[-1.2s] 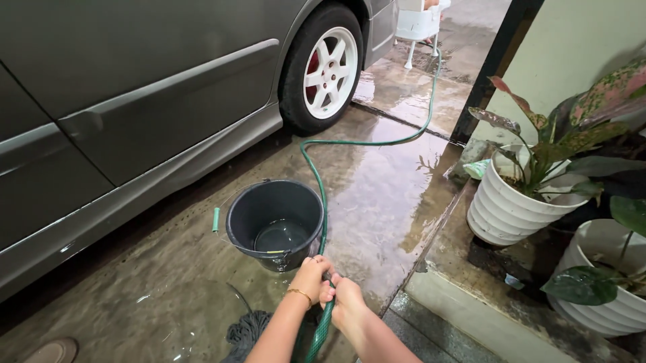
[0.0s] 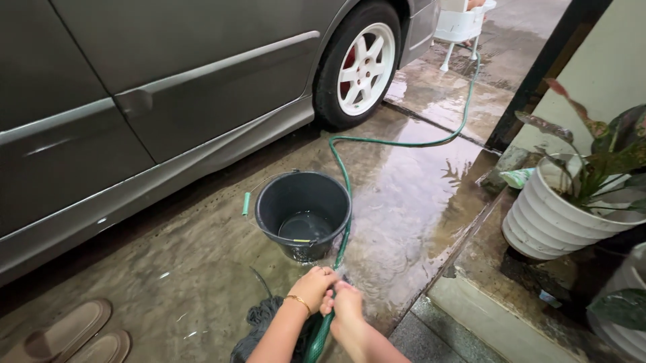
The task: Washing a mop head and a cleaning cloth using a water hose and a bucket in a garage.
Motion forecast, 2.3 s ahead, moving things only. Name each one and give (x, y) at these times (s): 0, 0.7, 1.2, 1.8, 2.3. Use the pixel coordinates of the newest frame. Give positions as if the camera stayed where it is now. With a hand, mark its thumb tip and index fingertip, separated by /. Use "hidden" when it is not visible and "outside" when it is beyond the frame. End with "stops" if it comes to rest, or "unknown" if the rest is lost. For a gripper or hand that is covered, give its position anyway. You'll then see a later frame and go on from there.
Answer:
green garden hose: (324, 325) (316, 356) outside outside outside
left hand: (325, 295)/(337, 282) (286, 262)/(283, 253) (279, 315)/(286, 301) (278, 315)/(282, 305) (273, 315)/(282, 305)
right hand: (338, 283)/(335, 285) (309, 304)/(309, 305) (287, 317)/(283, 323) (289, 311)/(284, 318) (283, 313)/(278, 323)

